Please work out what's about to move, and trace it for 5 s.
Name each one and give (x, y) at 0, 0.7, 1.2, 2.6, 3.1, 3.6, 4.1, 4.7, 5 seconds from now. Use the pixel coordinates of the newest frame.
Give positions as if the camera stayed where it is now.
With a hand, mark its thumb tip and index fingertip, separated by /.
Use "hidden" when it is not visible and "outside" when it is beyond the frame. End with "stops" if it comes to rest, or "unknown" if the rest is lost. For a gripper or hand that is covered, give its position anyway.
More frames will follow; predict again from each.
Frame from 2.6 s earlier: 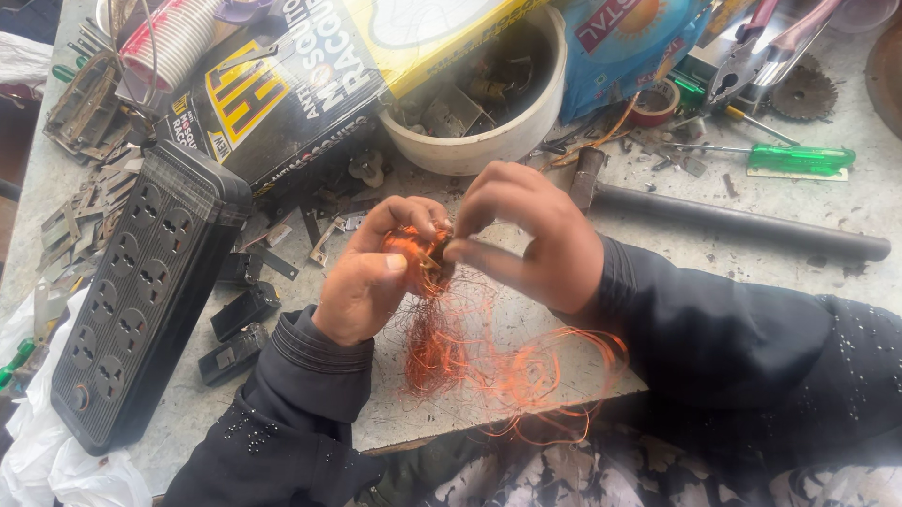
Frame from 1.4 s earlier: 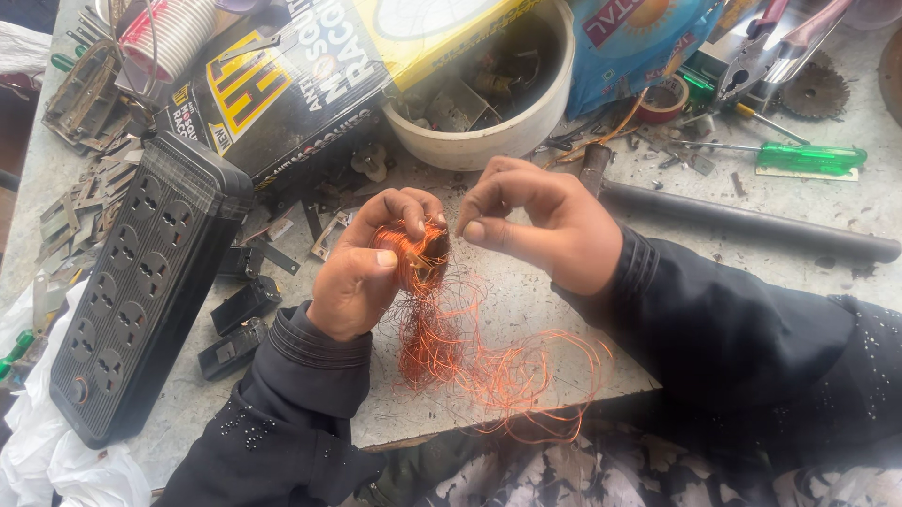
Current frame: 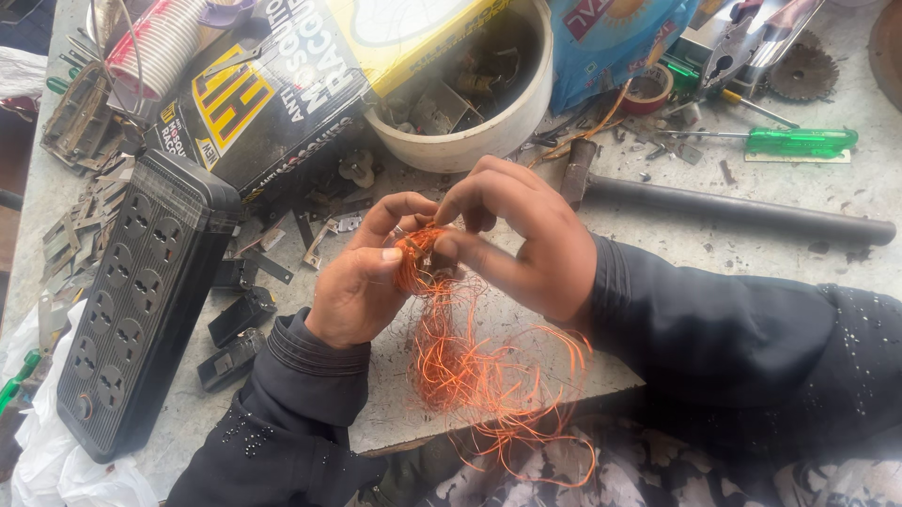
copper wire coil with trailing tangled strands: (424, 259) (408, 234) (394, 225) (415, 236) (417, 241) (412, 243) (417, 234) (423, 239) (420, 232)
left hand: (392, 254)/(431, 205) (400, 256)/(412, 209) (375, 235)/(383, 191) (400, 256)/(420, 221) (445, 275)/(423, 202) (427, 255)/(422, 198) (428, 252)/(431, 201) (439, 250)/(438, 201) (429, 239)/(432, 193)
right hand: (448, 251)/(450, 226) (452, 258)/(448, 246) (451, 279)/(408, 266) (451, 258)/(442, 241) (448, 265)/(446, 247) (446, 263)/(444, 242) (449, 250)/(450, 234) (451, 248)/(452, 236) (453, 243)/(444, 230)

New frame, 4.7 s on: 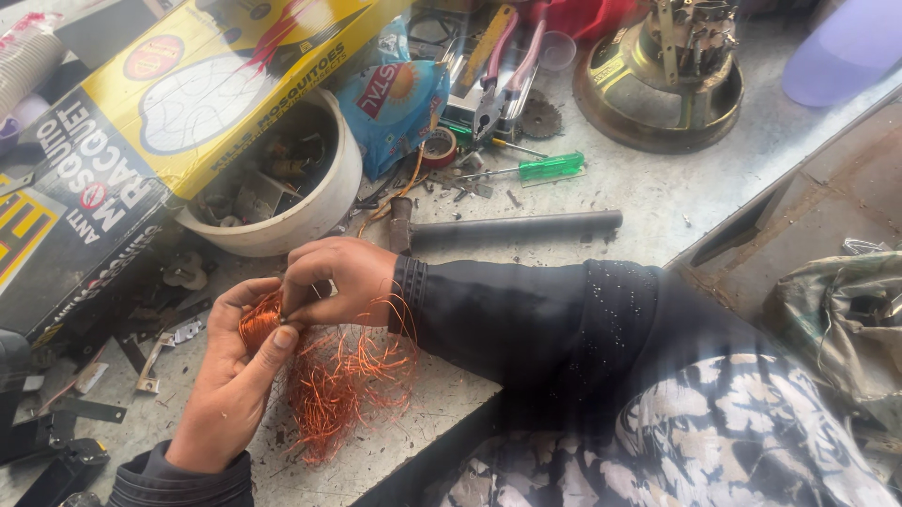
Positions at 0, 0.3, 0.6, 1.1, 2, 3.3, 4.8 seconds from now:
copper wire coil with trailing tangled strands: (265, 324) (260, 318) (267, 319) (268, 325) (250, 342) (252, 340) (256, 312)
left hand: (284, 330)/(273, 283) (270, 323)/(266, 277) (276, 330)/(276, 283) (264, 339)/(268, 274) (224, 354)/(252, 275) (230, 349)/(246, 278) (265, 321)/(249, 276)
right hand: (297, 324)/(295, 312) (298, 319)/(286, 309) (298, 321)/(296, 312) (292, 333)/(317, 296) (280, 344)/(242, 315) (290, 276)/(281, 267) (347, 123)/(338, 111)

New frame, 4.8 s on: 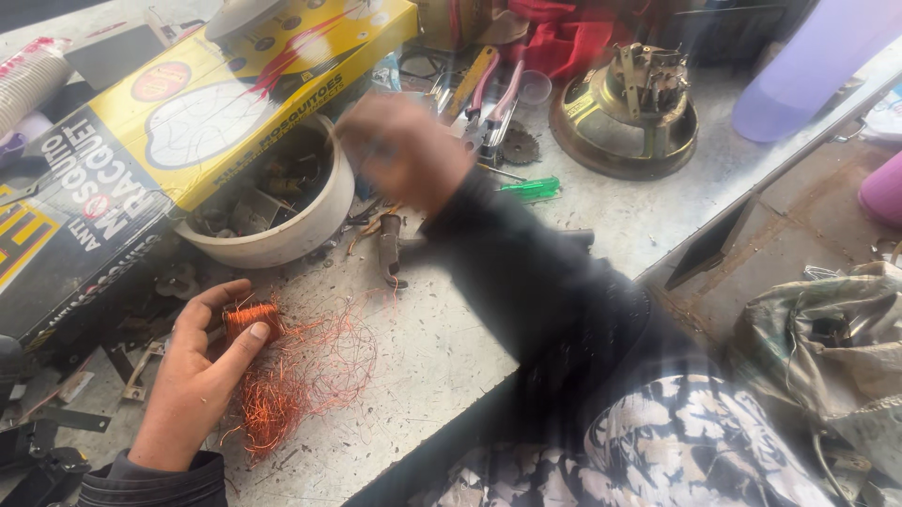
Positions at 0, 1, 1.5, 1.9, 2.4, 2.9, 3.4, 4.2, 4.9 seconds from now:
copper wire coil with trailing tangled strands: (252, 323) (221, 317) (215, 321) (217, 314) (213, 323) (213, 323) (213, 323) (239, 321) (192, 303)
left hand: (261, 331)/(247, 289) (234, 304)/(217, 274) (225, 305)/(206, 280) (219, 302)/(193, 279) (263, 336)/(225, 300) outside outside (243, 362)/(202, 280) (229, 332)/(168, 280)
right hand: (347, 147)/(339, 136) (696, 15)/(697, 19) (690, 22)/(687, 29) outside (577, 10)/outside (350, 164)/(358, 137) (362, 79)/(361, 60) (279, 314)/(283, 296) (285, 242)/(276, 182)

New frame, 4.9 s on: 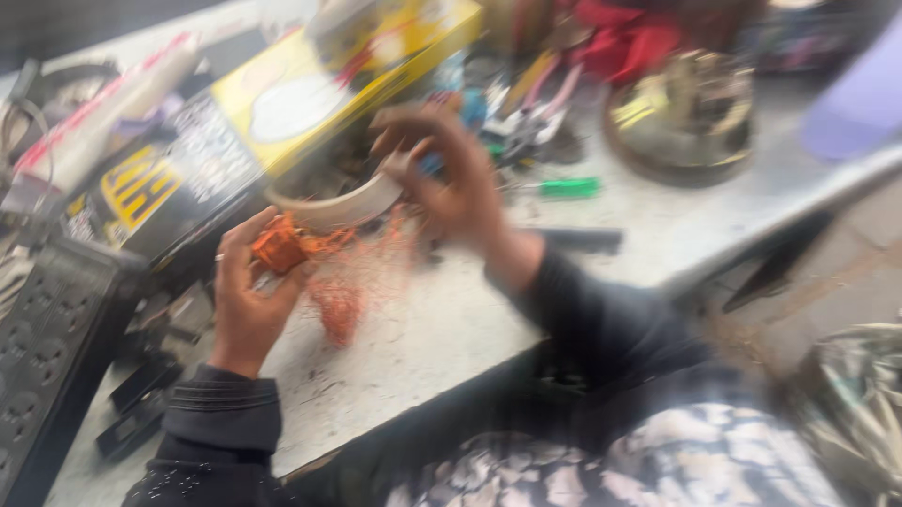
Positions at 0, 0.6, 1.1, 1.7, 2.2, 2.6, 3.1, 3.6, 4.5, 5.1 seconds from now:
copper wire coil with trailing tangled strands: (280, 245) outside outside (334, 284) (334, 279) (349, 289) (357, 282) (348, 292) (318, 287) (349, 288)
left hand: (311, 265)/(271, 214) (112, 118)/outside (45, 135)/outside (343, 328)/(305, 257) (332, 311)/(304, 247) (339, 319)/(322, 265) (337, 311)/(326, 264) (338, 314)/(330, 269) (319, 292)/(317, 263) (316, 308)/(301, 262)
right hand: (369, 185)/(369, 133) outside outside (361, 325)/(332, 255) (390, 267)/(367, 242) (392, 278)/(359, 224) (371, 304)/(339, 260) (378, 319)/(352, 248) (376, 301)/(372, 256) (359, 309)/(331, 266)

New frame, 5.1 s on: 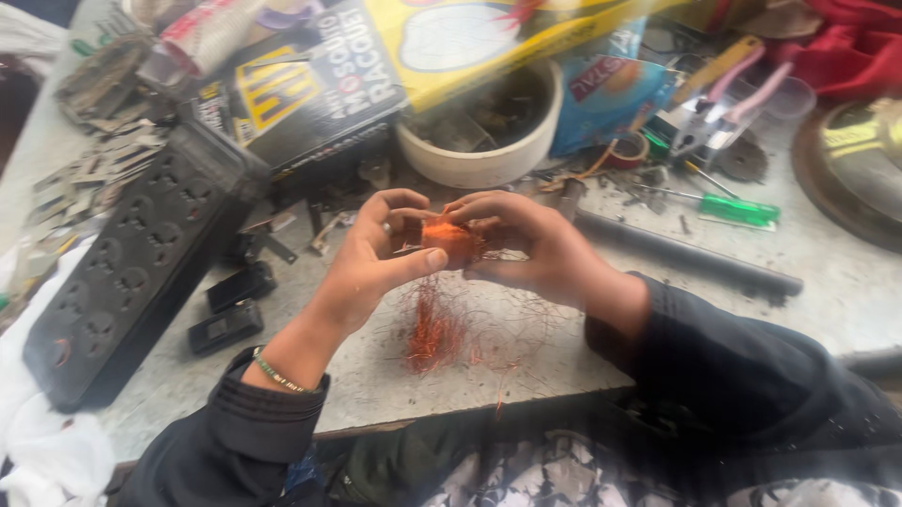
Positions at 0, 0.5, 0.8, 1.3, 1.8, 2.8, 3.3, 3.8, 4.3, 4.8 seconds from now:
copper wire coil with trailing tangled strands: (450, 241) (426, 237) (453, 251) (390, 209) (448, 244) (389, 192) (459, 244) (435, 219) (461, 242) (438, 227)
left hand: (432, 256)/(422, 202) (414, 249)/(418, 194) (447, 276)/(441, 217) (372, 216)/(381, 181) (431, 243)/(440, 209) (370, 202)/(382, 170) (455, 262)/(445, 209) (425, 247)/(416, 186) (457, 267)/(448, 211) (434, 251)/(427, 201)
right hand: (474, 270)/(460, 216) (502, 255)/(493, 182) (473, 284)/(458, 219) (557, 175)/(556, 165) (472, 297)/(465, 193) (546, 197)/(545, 179) (471, 281)/(463, 222) (555, 186)/(559, 170) (471, 300)/(460, 218) (509, 231)/(514, 218)

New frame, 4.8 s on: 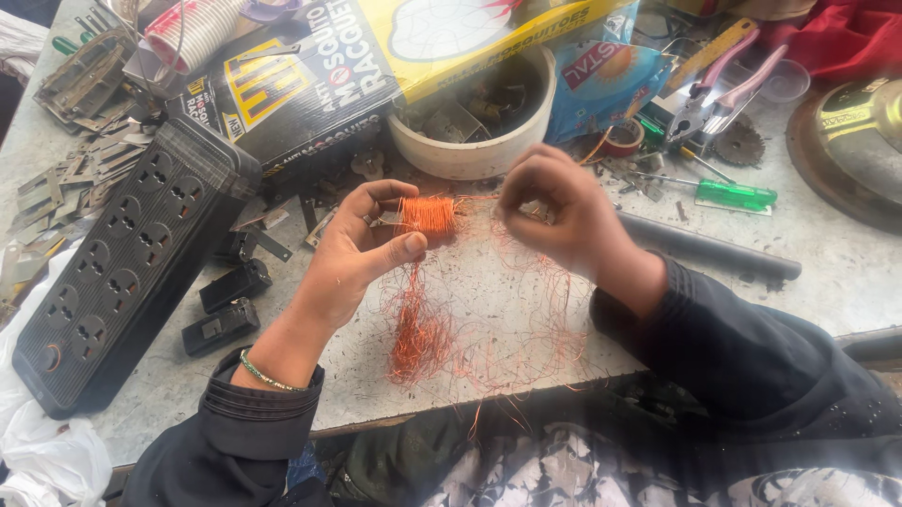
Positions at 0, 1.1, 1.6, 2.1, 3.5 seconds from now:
copper wire coil with trailing tangled strands: (427, 220) (417, 232) (441, 239) (430, 238) (445, 228)
left hand: (423, 243)/(415, 193) (412, 266)/(395, 203) (441, 267)/(422, 217) (428, 268)/(411, 212) (435, 263)/(434, 208)
right hand: (499, 222)/(504, 208) (527, 201)/(526, 193) (466, 300)/(460, 193) (489, 246)/(476, 216) (499, 244)/(498, 213)

